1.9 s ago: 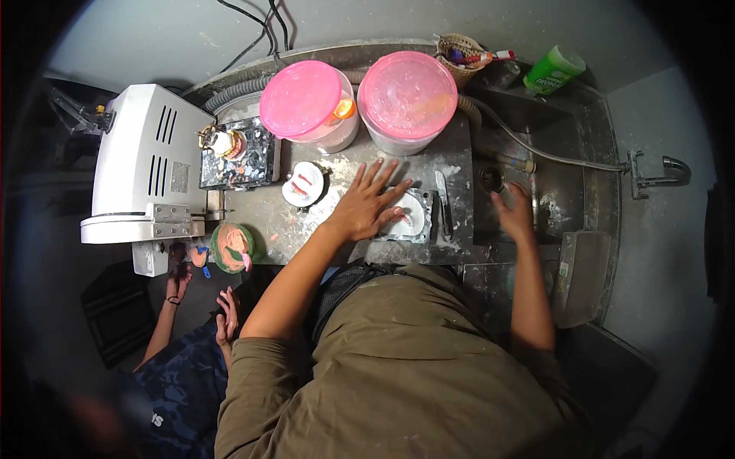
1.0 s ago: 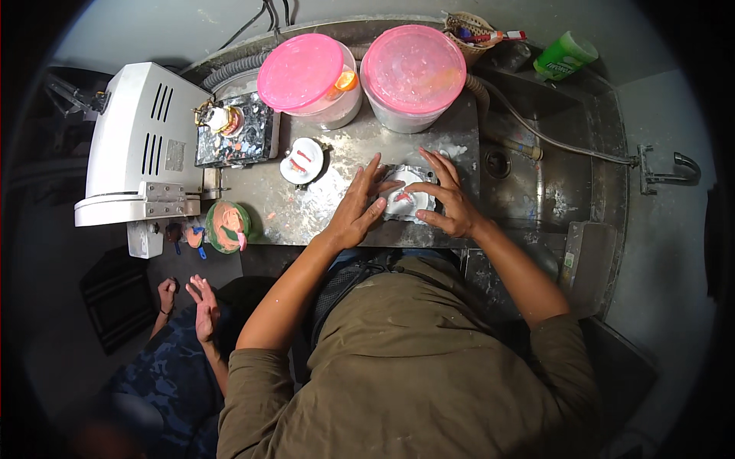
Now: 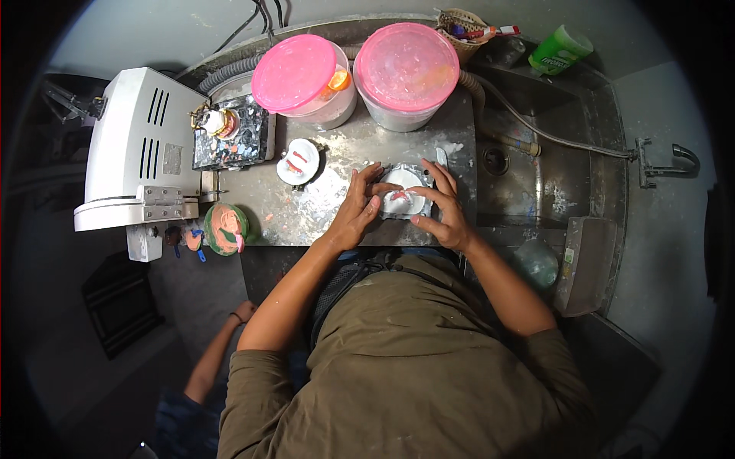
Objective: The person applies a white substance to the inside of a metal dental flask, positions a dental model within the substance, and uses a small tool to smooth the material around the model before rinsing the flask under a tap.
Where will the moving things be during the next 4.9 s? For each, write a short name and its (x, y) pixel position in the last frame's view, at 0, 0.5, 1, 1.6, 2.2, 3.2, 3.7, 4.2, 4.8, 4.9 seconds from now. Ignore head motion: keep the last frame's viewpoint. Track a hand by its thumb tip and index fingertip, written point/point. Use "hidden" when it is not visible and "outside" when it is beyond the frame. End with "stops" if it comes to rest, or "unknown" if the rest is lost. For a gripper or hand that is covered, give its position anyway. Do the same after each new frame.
left hand: (383, 199)/(380, 164) (385, 199)/(381, 166) (379, 217)/(373, 181) (375, 207)/(371, 174) (388, 200)/(383, 175) (375, 210)/(371, 174) (377, 217)/(363, 173) (388, 234)/(375, 186) (384, 176)/(378, 148) (384, 178)/(378, 151)
right hand: (415, 220)/(411, 190) (421, 215)/(419, 181) (420, 234)/(433, 182) (425, 224)/(436, 176) (427, 219)/(439, 173) (430, 221)/(440, 174) (430, 220)/(442, 174) (430, 219)/(441, 173) (395, 181)/(414, 148) (401, 181)/(419, 149)

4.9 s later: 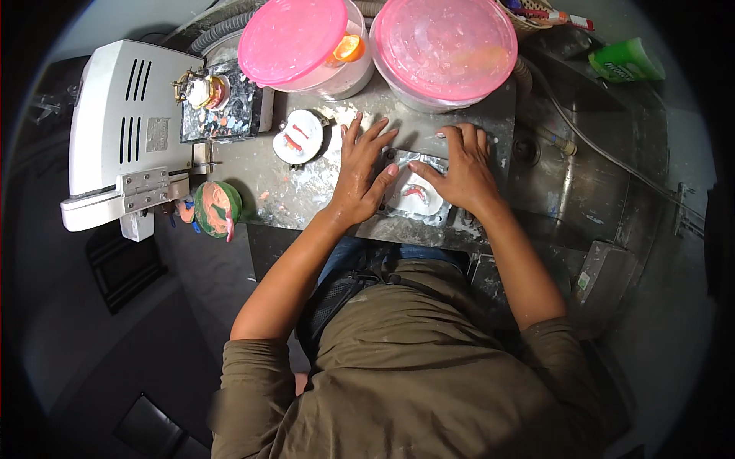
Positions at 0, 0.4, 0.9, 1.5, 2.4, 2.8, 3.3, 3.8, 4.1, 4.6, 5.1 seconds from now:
left hand: (398, 167)/(395, 132) (392, 176)/(390, 138) (383, 166)/(378, 130) (395, 164)/(388, 125) (397, 189)/(389, 140) (390, 214)/(398, 161) (373, 231)/(389, 191) (410, 191)/(430, 153) (403, 166)/(418, 141) (462, 185)/(477, 165) (593, 182)/(585, 198)
right hand: (418, 168)/(444, 133) (440, 204)/(467, 159) (410, 175)/(439, 115) (418, 172)/(446, 120) (436, 205)/(475, 166) (414, 232)/(450, 185) (437, 244)/(452, 211) (551, 236)/(566, 221) (571, 231)/(586, 221) (683, 227)/(678, 219) (632, 196)/(631, 188)

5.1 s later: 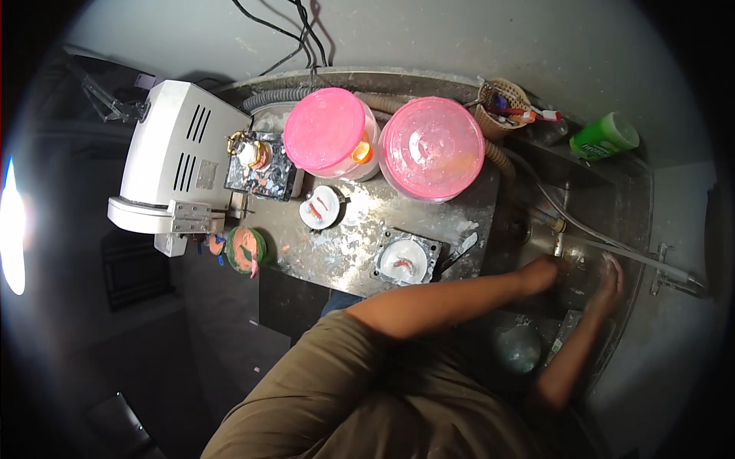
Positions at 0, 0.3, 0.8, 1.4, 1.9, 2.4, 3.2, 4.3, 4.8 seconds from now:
left hand: (567, 258)/(562, 273) (561, 234)/(563, 240) (566, 237)/(569, 239) (562, 247)/(558, 231) (552, 215)/(547, 210) (586, 285)/(585, 277) (361, 225)/(363, 227) (382, 259)/(383, 260) (366, 236)/(369, 236)
right hand: (612, 267)/(611, 259) (578, 239)/(572, 230) (576, 231)/(565, 219) (578, 222)/(564, 220) (557, 235)/(542, 228) (599, 237)/(592, 228) (667, 286)/(673, 289) (431, 293)/(450, 263) (557, 133)/(569, 130)

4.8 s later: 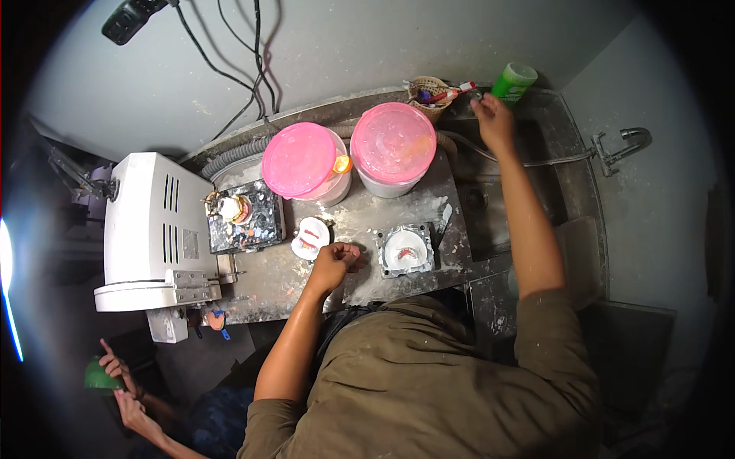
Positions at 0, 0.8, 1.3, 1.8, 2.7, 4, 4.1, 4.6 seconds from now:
pink toothbrush: (455, 91) (462, 284) (454, 286) (443, 289) (458, 273) (422, 222) (421, 222) (439, 214)
left hand: (357, 253)/(359, 252) (380, 265)/(374, 256) stops
right hand: (471, 101)/(479, 95) (442, 272)/(444, 267) (437, 267)/(438, 267) (430, 275)/(427, 275) (443, 264)/(445, 265) (401, 228)/(406, 227) (400, 229)/(405, 227) (413, 223)/(414, 222)

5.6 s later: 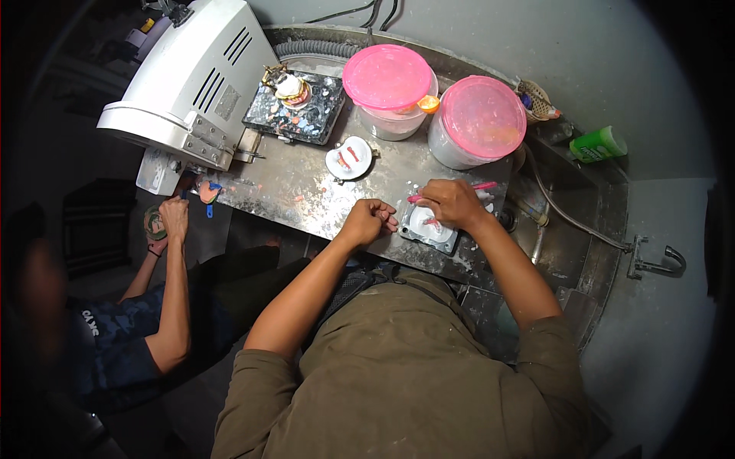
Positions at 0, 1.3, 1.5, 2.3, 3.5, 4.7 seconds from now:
pink toothbrush: (451, 192) (453, 265) (441, 269) (453, 302) (544, 196) (547, 110)
left hand: (388, 210)/(394, 213) (396, 216)/(399, 219) (398, 215)/(400, 218) (411, 253)/(428, 229) (409, 234)/(415, 221) (573, 199)/(570, 225)
right hand: (419, 208)/(418, 204) (433, 247)/(438, 246) (425, 246)/(431, 244) (450, 276)/(452, 278) (555, 203)/(561, 200) (618, 269)/(631, 269)

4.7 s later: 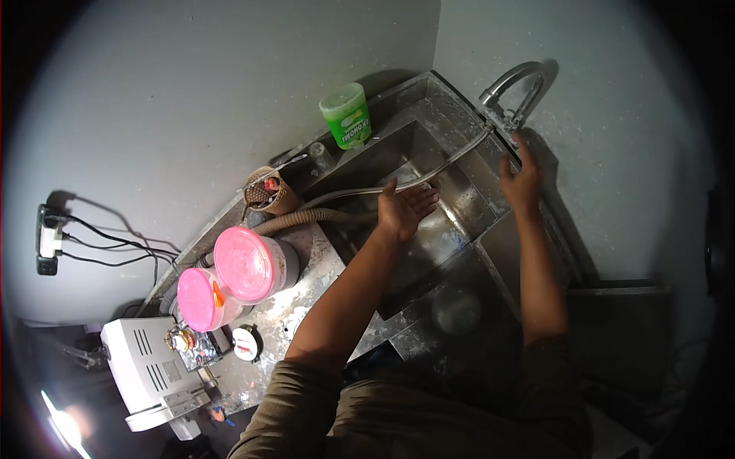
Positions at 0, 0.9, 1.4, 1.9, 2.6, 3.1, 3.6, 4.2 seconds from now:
square metal dental flask with plaster and model: (309, 339) (309, 339) (309, 339) (326, 325) (317, 330) (317, 330) (317, 330) (326, 324)
left hand: (394, 175)/(427, 187) (387, 177)/(417, 185) (330, 296)/(336, 277) (309, 317)/(298, 305) (322, 365)/(295, 331) (326, 362)/(302, 328) (324, 373)/(303, 340) (297, 324)/(285, 302)
right hand: (508, 152)/(520, 133) (524, 133)/(524, 127) (443, 215)/(463, 185) (317, 311)/(326, 257) (334, 358)/(330, 327) (336, 354)/(333, 325) (336, 368)/(333, 341) (312, 313)/(325, 255)

